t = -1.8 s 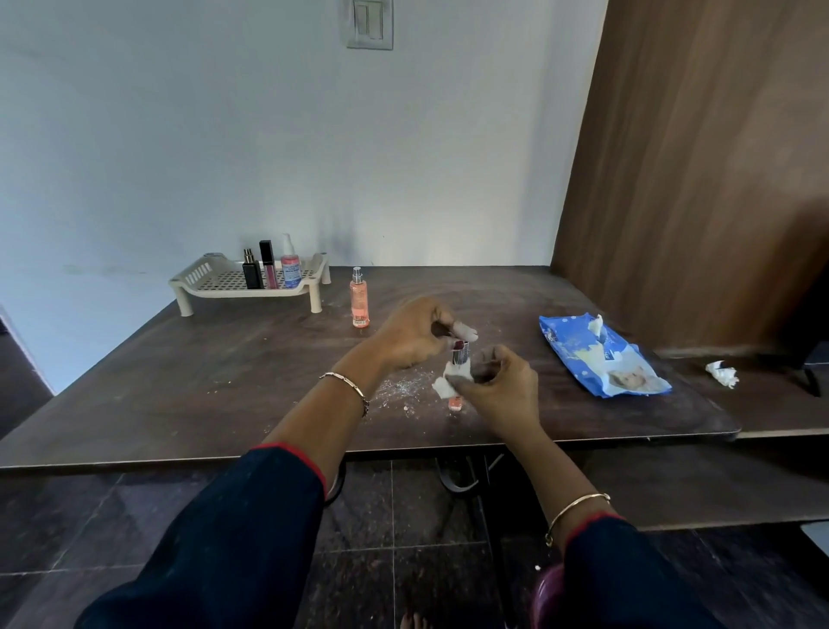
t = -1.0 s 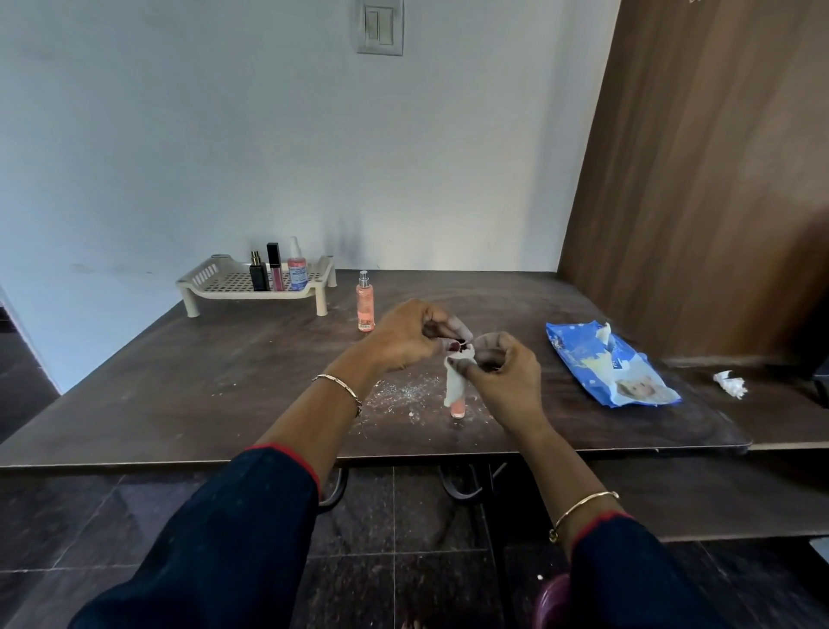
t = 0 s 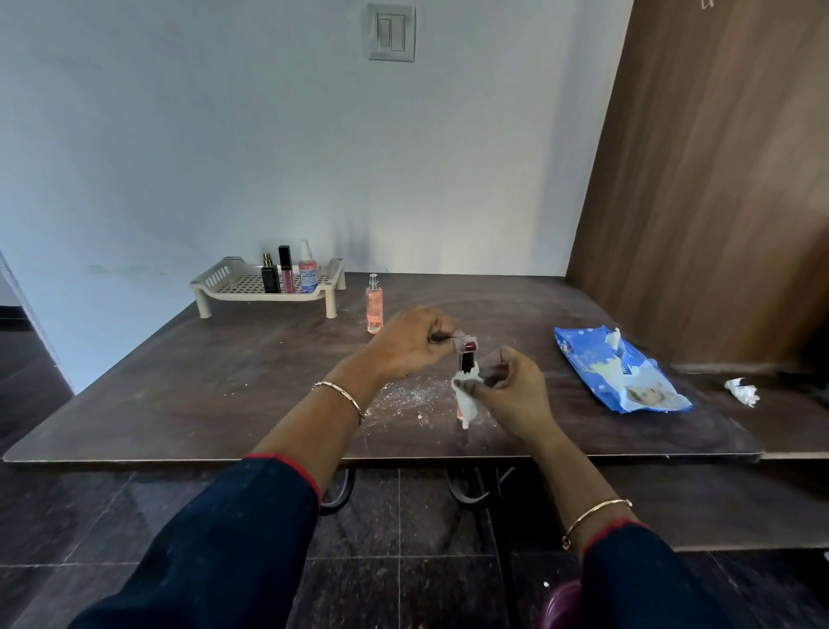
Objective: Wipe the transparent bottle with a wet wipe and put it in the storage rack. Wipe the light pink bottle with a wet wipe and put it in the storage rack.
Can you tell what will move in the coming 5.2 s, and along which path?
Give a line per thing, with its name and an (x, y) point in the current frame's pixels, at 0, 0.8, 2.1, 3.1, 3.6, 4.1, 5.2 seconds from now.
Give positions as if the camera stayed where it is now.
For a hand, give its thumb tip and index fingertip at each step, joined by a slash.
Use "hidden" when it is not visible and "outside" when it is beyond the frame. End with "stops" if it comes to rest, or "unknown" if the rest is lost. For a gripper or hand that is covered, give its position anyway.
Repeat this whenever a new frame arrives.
slim transparent bottle with black cap: (466, 381) (426, 364) (359, 339) (246, 255) (244, 266) stops
white wet wipe: (466, 396) (456, 403) (406, 346) (327, 307) (318, 313) (324, 311) (329, 316)
left hand: (463, 341)/(446, 354) (448, 382)/(447, 374) (378, 352)/(370, 354) (251, 263)/(244, 273) (249, 275)/(242, 276) (252, 269)/(249, 274) (249, 278)/(221, 255)
right hand: (453, 386)/(478, 375) (444, 402)/(451, 402) (403, 324)/(403, 331) (326, 299)/(330, 295) (316, 304)/(320, 300) (320, 302)/(324, 300) (328, 307)/(332, 306)

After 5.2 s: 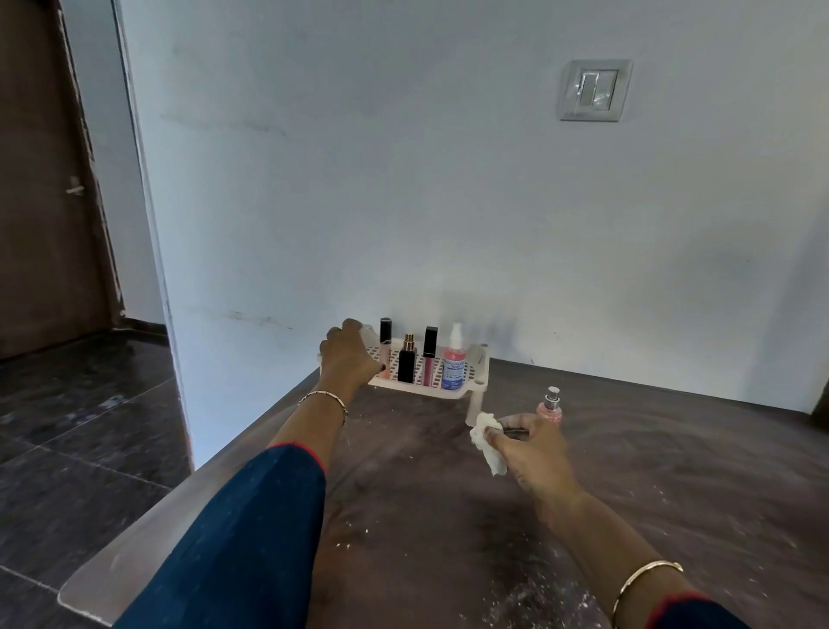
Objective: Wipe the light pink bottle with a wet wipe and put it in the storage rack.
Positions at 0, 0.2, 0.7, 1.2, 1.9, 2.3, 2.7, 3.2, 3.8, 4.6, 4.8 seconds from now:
light pink spray bottle: (548, 420) (548, 420) (548, 420) (588, 447) outside outside outside outside outside outside outside
white wet wipe: (487, 441) (507, 459) (608, 505) (697, 539) outside outside outside outside outside outside outside
left hand: (385, 363)/(358, 329) (406, 349)/(384, 315) (554, 382)/(548, 373) (596, 404)/(594, 398) outside outside outside outside outside outside outside
right hand: (487, 427)/(491, 426) (503, 443)/(510, 444) (600, 489)/(611, 486) (677, 507)/(696, 514) outside outside outside outside outside outside outside

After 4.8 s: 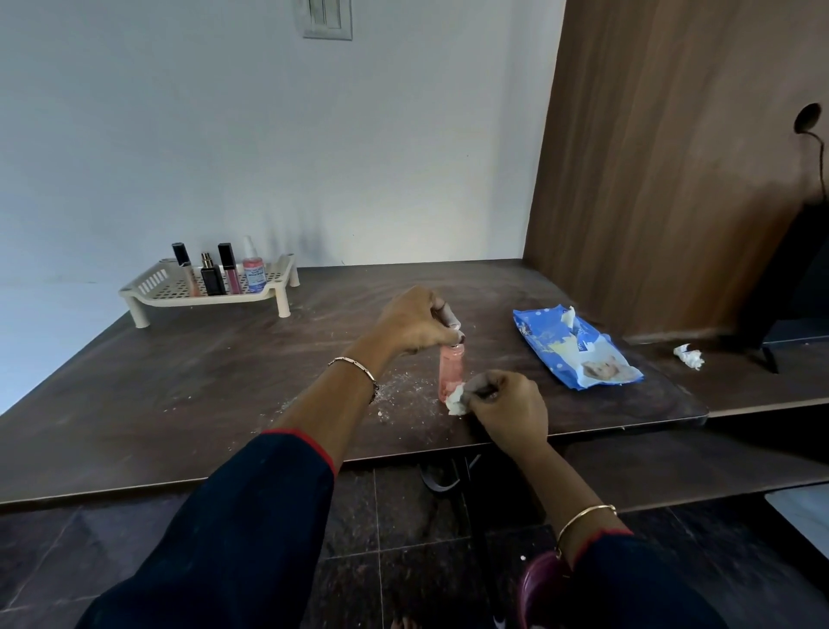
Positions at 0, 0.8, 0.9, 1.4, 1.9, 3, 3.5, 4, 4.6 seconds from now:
light pink spray bottle: (451, 368) (449, 367) (448, 368) (445, 364) (441, 367) (430, 374) (418, 370) (397, 352) (402, 359)
white wet wipe: (457, 399) (460, 401) (484, 387) (438, 387) (440, 368) (434, 357) (422, 356) (433, 369) (425, 386)
left hand: (458, 341)/(457, 335) (453, 339)/(455, 322) (454, 340)/(454, 327) (450, 331)/(448, 320) (449, 330)/(447, 321) (412, 345)/(427, 333) (397, 347)/(415, 336) (354, 334)/(356, 311) (404, 374)/(397, 334)
right hand: (463, 396)/(464, 395) (464, 402)/(459, 398) (496, 392)/(484, 390) (447, 388)/(453, 393) (447, 376)/(454, 378) (426, 370)/(431, 346) (412, 364)/(414, 337) (419, 375)/(412, 357) (415, 382)/(408, 380)

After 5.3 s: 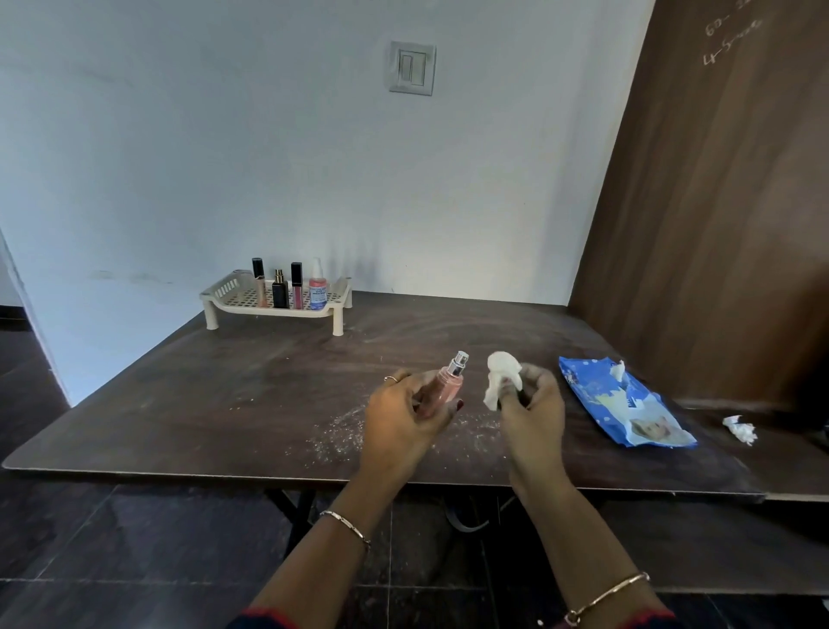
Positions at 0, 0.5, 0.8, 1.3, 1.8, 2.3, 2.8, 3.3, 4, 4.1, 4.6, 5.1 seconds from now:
light pink spray bottle: (440, 388) (441, 400) (405, 374) (267, 303) (239, 278) (245, 284) (243, 285) (245, 285) (245, 285) (245, 285) (245, 285) hidden
white wet wipe: (501, 376) (457, 371) (412, 367) (322, 344) (310, 330) (315, 331) (321, 328) (337, 313) (447, 365) (474, 378) (685, 473) (758, 610)
left hand: (461, 400)/(451, 374) (459, 400)/(453, 389) (412, 377)/(400, 358) (272, 294)/(254, 292) (245, 271)/(229, 264) (252, 286)/(238, 278) (246, 287)/(231, 280) (268, 296)/(257, 293) (440, 369)/(435, 353) (469, 386)/(463, 369) (682, 484)/(675, 471) (746, 617)/(743, 608)
right hand: (504, 376)/(512, 364) (473, 385)/(457, 369) (413, 380)/(396, 370) (330, 345)/(322, 335) (315, 331)/(308, 324) (320, 333)/(312, 327) (327, 329)/(318, 324) (343, 320)/(338, 311) (449, 380)/(442, 355) (480, 394)/(471, 369) (689, 501)/(678, 461) (763, 616)/(766, 613)

